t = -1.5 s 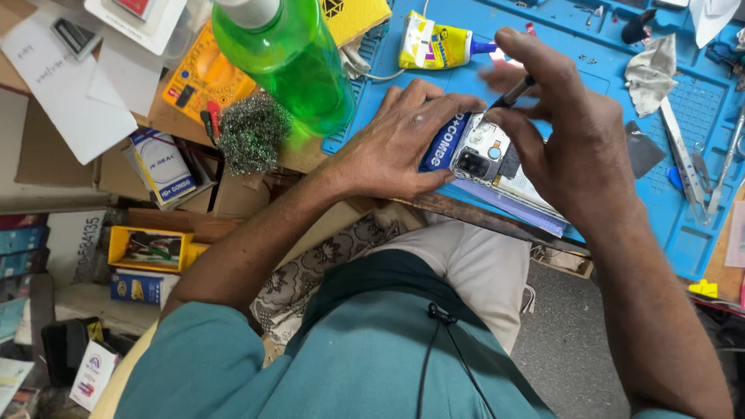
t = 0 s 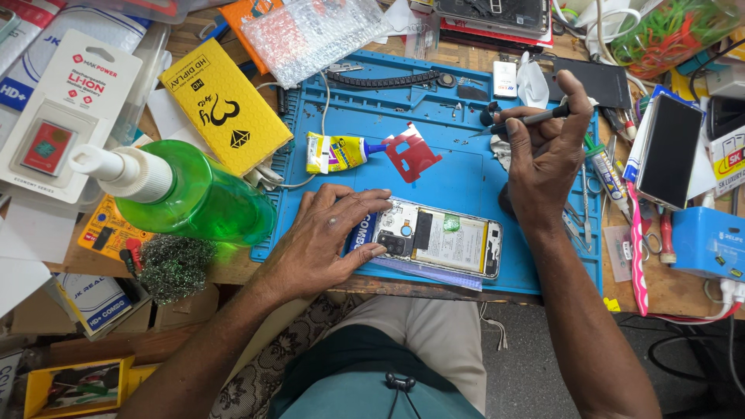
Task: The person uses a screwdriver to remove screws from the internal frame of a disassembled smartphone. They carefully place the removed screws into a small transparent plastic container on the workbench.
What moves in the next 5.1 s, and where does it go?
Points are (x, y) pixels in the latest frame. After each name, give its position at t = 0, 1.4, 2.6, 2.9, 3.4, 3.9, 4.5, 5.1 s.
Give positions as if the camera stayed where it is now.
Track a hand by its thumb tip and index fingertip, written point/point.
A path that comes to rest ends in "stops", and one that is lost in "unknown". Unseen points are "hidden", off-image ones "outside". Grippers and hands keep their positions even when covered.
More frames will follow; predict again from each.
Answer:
black and silver precision screwdriver: (533, 120) (456, 237) (487, 233) (470, 245) (457, 248) (431, 239) (424, 228) (424, 233)
left hand: (382, 256)/(387, 205) (371, 223)/(378, 188) (408, 244)/(406, 238) (378, 256)/(391, 248) (376, 258)/(389, 250) (376, 255)/(390, 247) (383, 255)/(386, 248) (385, 253)/(385, 247)
right hand: (511, 121)/(560, 87) (448, 234)/(498, 218) (481, 235)/(553, 217) (461, 243)/(519, 230) (446, 246)/(488, 230) (408, 243)/(438, 216) (414, 241)/(418, 206) (412, 241)/(417, 202)

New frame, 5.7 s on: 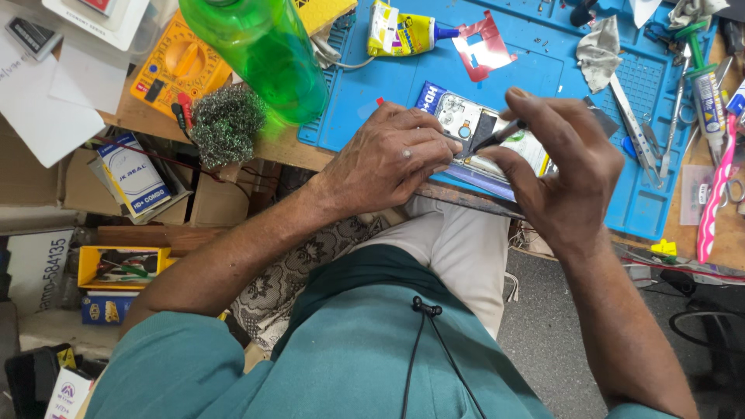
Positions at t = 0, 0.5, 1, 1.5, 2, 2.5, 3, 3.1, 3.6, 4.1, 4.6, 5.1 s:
black and silver precision screwdriver: (501, 136) (495, 140) (499, 134) (494, 141) (492, 141) (506, 133) (503, 133) (505, 132) (506, 143) (490, 149) (502, 142) (556, 135)
right hand: (490, 144)/(513, 94) (479, 167)/(506, 109) (492, 142)/(516, 96) (478, 166)/(510, 114) (496, 148)/(507, 115) (501, 139)/(525, 97) (498, 143)/(529, 96) (493, 140)/(526, 96) (494, 158)/(522, 112) (479, 156)/(498, 130) (480, 154)/(510, 118) (538, 144)/(629, 97)

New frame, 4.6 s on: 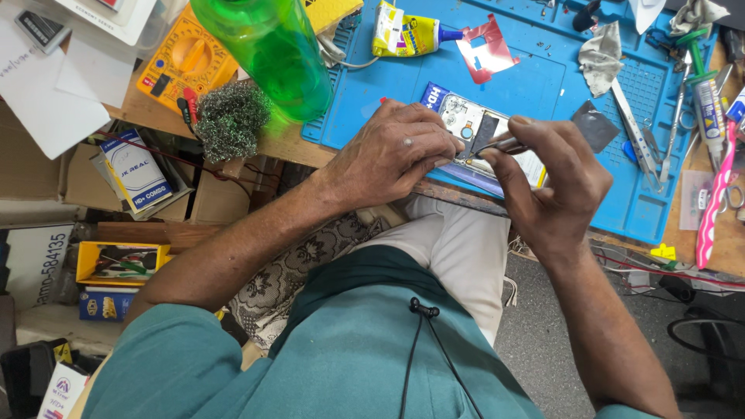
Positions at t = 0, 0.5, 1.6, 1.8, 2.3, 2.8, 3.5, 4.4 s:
black and silver precision screwdriver: (503, 143) (556, 136) (586, 151) stops
long metal tweezers: (634, 134) (634, 134) (634, 134) (634, 134) (635, 144) (664, 190) (531, 225) (547, 229)
left hand: (444, 164)/(452, 155) (445, 165)/(453, 155) (434, 164)/(455, 155) (427, 168)/(451, 159) (437, 165)/(455, 160) stops
right hand: (481, 154)/(510, 118) (538, 145)/(627, 98) (656, 140)/(676, 117) (732, 162)/(742, 147) (641, 185)/(655, 165) (627, 202)/(648, 188) (494, 198)/(505, 189) (515, 202)/(526, 196)

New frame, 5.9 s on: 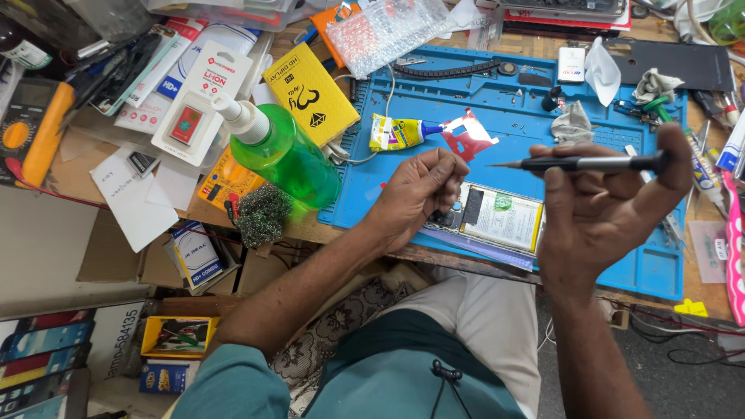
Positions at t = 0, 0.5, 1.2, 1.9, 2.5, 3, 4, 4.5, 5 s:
black and silver precision screwdriver: (582, 164) (619, 108) (563, 81) (559, 82) (541, 224) (525, 226) (519, 225) stops
left hand: (449, 159)/(463, 173) (500, 137)/(493, 139) (482, 118)/(485, 114) (480, 118)/(484, 109) (436, 211)/(443, 199) (420, 248)/(443, 222) stops
right hand: (558, 176)/(665, 146) (600, 123)/(679, 79) (547, 97)/(601, 46) (545, 95)/(598, 47) (530, 222)/(596, 209) (507, 227)/(564, 215) (504, 227)/(557, 212) stops

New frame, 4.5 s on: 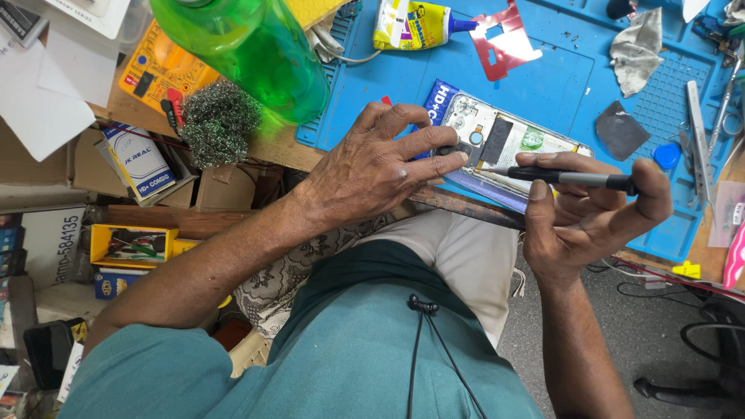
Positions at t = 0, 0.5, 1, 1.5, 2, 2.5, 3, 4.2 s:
black and silver precision screwdriver: (559, 177) (559, 175) (538, 163) (532, 159) (531, 152) (533, 151) (528, 140) (529, 142)
left hand: (425, 189)/(461, 159) (425, 189)/(462, 158) (423, 185)/(464, 156) (424, 183)/(464, 156) (423, 179)/(463, 154) (425, 176)/(463, 156) (425, 174)/(465, 155) (435, 168)/(456, 151)
right hand: (537, 175)/(633, 170) (535, 175)/(629, 168) (517, 172)/(587, 138) (508, 166)/(573, 126) (499, 159)/(558, 120) (503, 155)/(560, 117) (504, 145)/(545, 107) (499, 148)/(568, 104)

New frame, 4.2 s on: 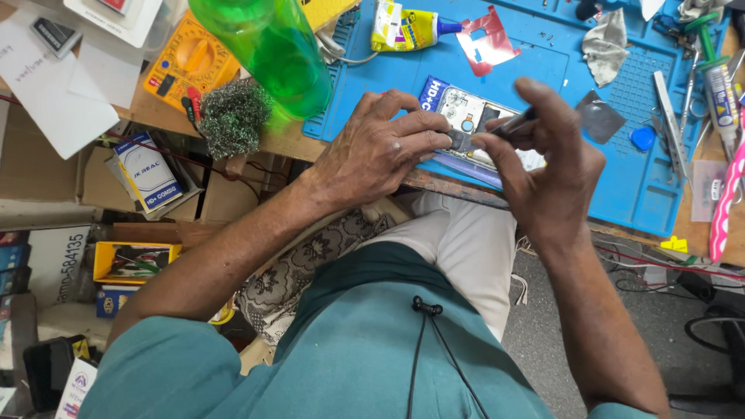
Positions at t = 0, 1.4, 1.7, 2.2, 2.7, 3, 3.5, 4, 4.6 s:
black and silver precision screwdriver: (510, 125) (515, 120) (510, 119) (505, 123) (454, 108) (451, 114) (459, 112) (463, 105) (463, 103)
left hand: (429, 156)/(447, 140) (420, 136)/(432, 117) (421, 137)/(433, 119) (415, 136)/(435, 123) (413, 124)/(446, 112) (414, 122)/(444, 121) stops
right hand: (485, 134)/(540, 88) (498, 125)/(573, 89) (494, 125)/(568, 87) (483, 125)/(552, 92) (444, 119)/(459, 67) (447, 121)/(459, 72) (456, 120)/(470, 66) (444, 118)/(463, 64) (448, 119)/(464, 68)

